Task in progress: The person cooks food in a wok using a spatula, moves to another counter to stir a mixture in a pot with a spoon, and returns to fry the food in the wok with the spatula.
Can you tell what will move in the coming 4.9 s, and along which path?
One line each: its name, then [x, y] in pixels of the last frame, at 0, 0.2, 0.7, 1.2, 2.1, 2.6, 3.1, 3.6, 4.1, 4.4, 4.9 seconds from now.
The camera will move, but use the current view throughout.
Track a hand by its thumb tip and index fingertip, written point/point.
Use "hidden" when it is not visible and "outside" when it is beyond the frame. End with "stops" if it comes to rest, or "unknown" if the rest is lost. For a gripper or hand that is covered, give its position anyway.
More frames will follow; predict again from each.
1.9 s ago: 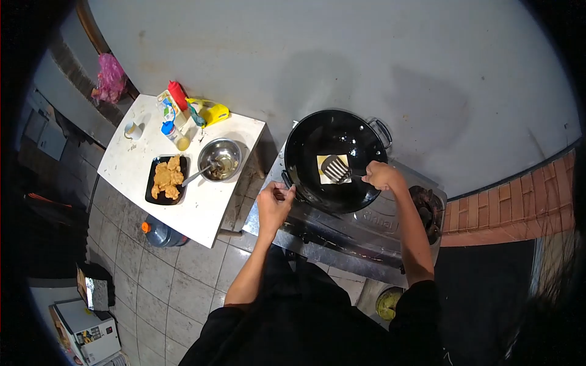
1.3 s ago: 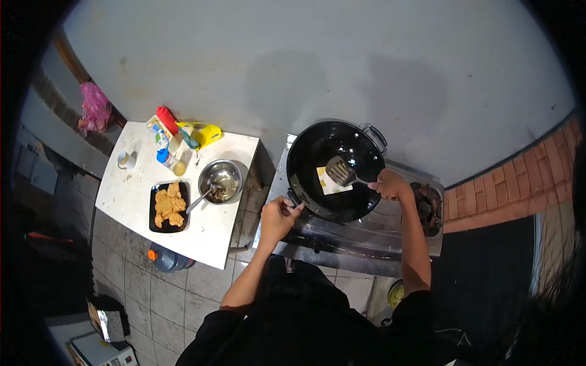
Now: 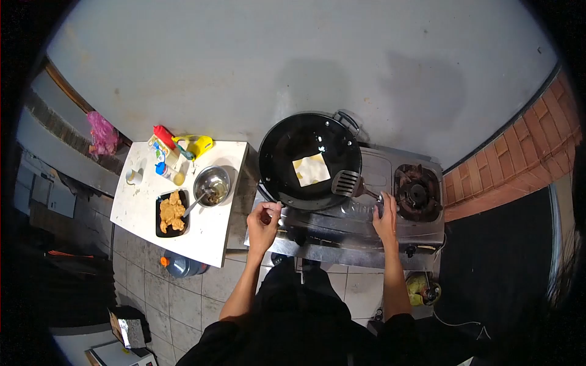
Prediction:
left hand: [279, 206]/[278, 209] [285, 215]/[283, 214] [264, 257]/[262, 250] [231, 293]/[233, 291] outside/[400, 360] outside outside outside outside outside outside
right hand: [376, 207]/[383, 192] [379, 213]/[385, 195] [335, 240]/[340, 229] [256, 290]/[257, 293] outside outside outside outside stops

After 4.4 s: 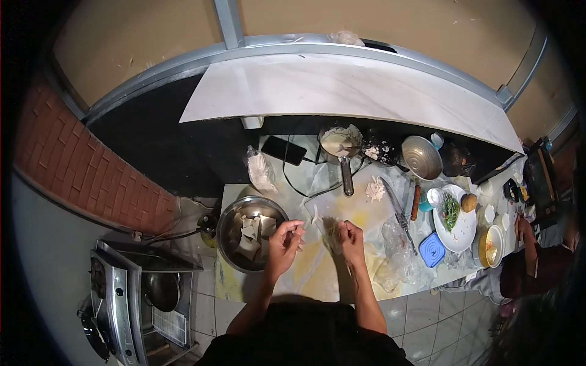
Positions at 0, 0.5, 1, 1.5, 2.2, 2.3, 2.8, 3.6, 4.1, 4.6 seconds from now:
steel saucepan of batter: [341, 143] [341, 143] [341, 143] [341, 143] [341, 143] [346, 149] [343, 245] [314, 259] [314, 261] [322, 262]
metal spoon: [349, 148] [349, 148] [349, 148] [349, 148] [349, 148] [355, 158] [360, 256] [326, 273] [326, 273] [342, 272]
left hand: [301, 231]/[302, 223] [301, 234]/[300, 225] [324, 239]/[326, 233] [314, 237]/[319, 231] [305, 243]/[310, 238] [304, 246]/[309, 242] [315, 289]/[315, 288] [291, 300]/[298, 303] [314, 302]/[315, 304] [319, 303]/[308, 309]
right hand: [338, 224]/[337, 236] [329, 224]/[330, 239] [357, 221]/[353, 225] [367, 178]/[360, 186] [339, 182]/[342, 187] [343, 190]/[347, 196] [336, 292]/[341, 298] [305, 302]/[303, 305] [341, 285]/[338, 293] [352, 277]/[355, 287]

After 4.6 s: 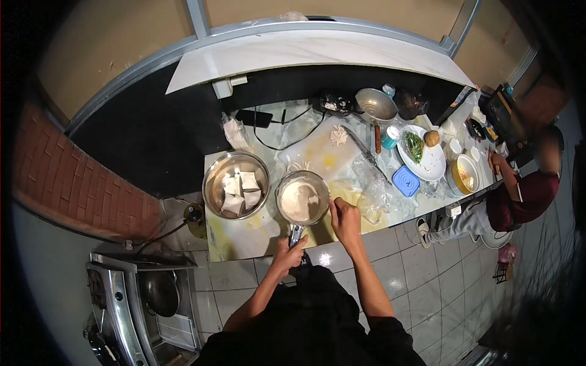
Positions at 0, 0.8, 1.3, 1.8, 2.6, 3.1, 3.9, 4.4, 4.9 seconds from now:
steel saucepan of batter: [302, 198] [315, 190] [317, 192] [315, 191] [309, 190] [307, 193] [305, 205] stops
metal spoon: [321, 200] [332, 180] [332, 178] [331, 182] [316, 200] [320, 200] [322, 209] [307, 209] [323, 192]
left hand: [308, 238]/[299, 247] [317, 233]/[311, 245] [317, 236]/[313, 249] [314, 234]/[309, 247] [311, 234]/[304, 247] [309, 235]/[303, 245] [306, 243]/[300, 253] stops
right hand: [331, 200]/[337, 211] [353, 193]/[348, 188] [354, 190]/[348, 186] [348, 194]/[348, 190] [340, 209]/[338, 205] [340, 207]/[339, 207] [334, 208]/[339, 212] [320, 218]/[324, 219] [342, 205]/[347, 208]

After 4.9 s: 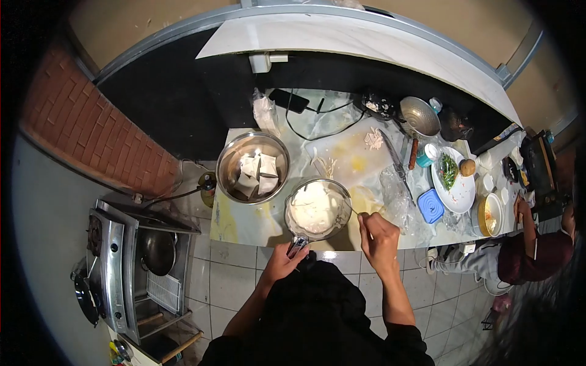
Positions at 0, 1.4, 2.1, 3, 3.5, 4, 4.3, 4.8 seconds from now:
metal spoon: [342, 200] [343, 212] [342, 207] [331, 208] [330, 218] [324, 197] [337, 216] [334, 215]
right hand: [359, 220]/[363, 225] [354, 220]/[358, 224] [353, 215]/[354, 219] [351, 216]/[348, 221] [349, 212]/[341, 226] [336, 206]/[335, 205] [348, 218]/[351, 218] [349, 213]/[340, 226]

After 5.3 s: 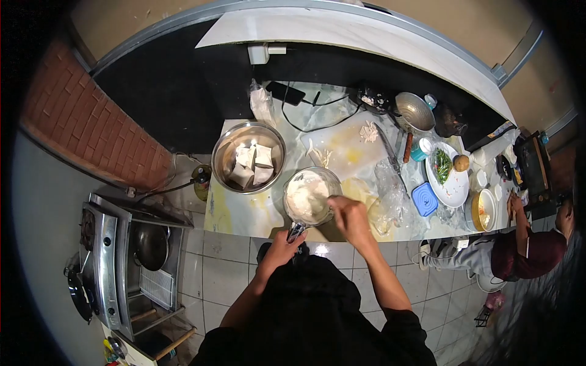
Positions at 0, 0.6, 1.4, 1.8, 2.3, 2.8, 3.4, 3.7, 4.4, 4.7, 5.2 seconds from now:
metal spoon: [321, 198] [330, 214] [310, 207] [326, 206] [314, 211] [331, 206] [326, 197] [324, 202] stops
left hand: [306, 234]/[296, 244] [306, 236]/[296, 246] [305, 236]/[295, 247] [303, 239]/[294, 248] [299, 239]/[291, 248] [297, 234]/[292, 245] [289, 227]/[292, 231] [253, 233]/[258, 236] [170, 297]/[180, 271] [163, 310]/[163, 293] [160, 319]/[169, 301]
right hand: [331, 204]/[331, 201] [340, 211]/[336, 224] [325, 216]/[328, 218] [340, 211]/[343, 215] [327, 217]/[330, 220] [345, 200]/[341, 215] [337, 196]/[335, 204] [351, 216]/[352, 220] [196, 258]/[196, 250] [151, 322]/[145, 310] [160, 321]/[154, 308]

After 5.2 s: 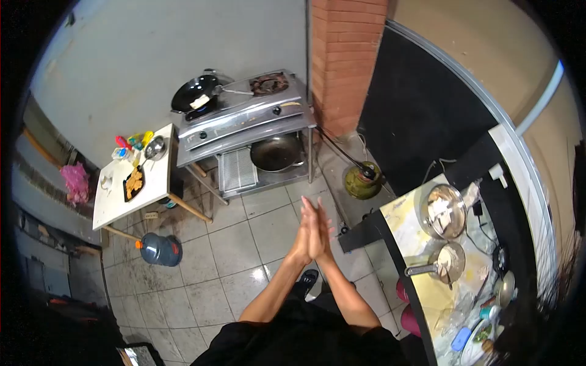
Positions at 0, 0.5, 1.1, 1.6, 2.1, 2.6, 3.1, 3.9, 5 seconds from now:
left hand: [306, 209]/[311, 208] [313, 196]/[354, 192] [365, 189]/[411, 192] [388, 201]/[433, 205] [395, 209]/[434, 204] [402, 222]/[436, 212] [406, 235]/[437, 225] [417, 271]/[430, 257] [342, 168]/[345, 170]
right hand: [313, 213]/[307, 197] [388, 223]/[374, 217] [417, 249]/[418, 239] [424, 249]/[417, 245] [431, 247]/[422, 246] [427, 248]/[418, 246] [428, 251]/[418, 249] [422, 255]/[423, 243] [378, 180]/[366, 178]

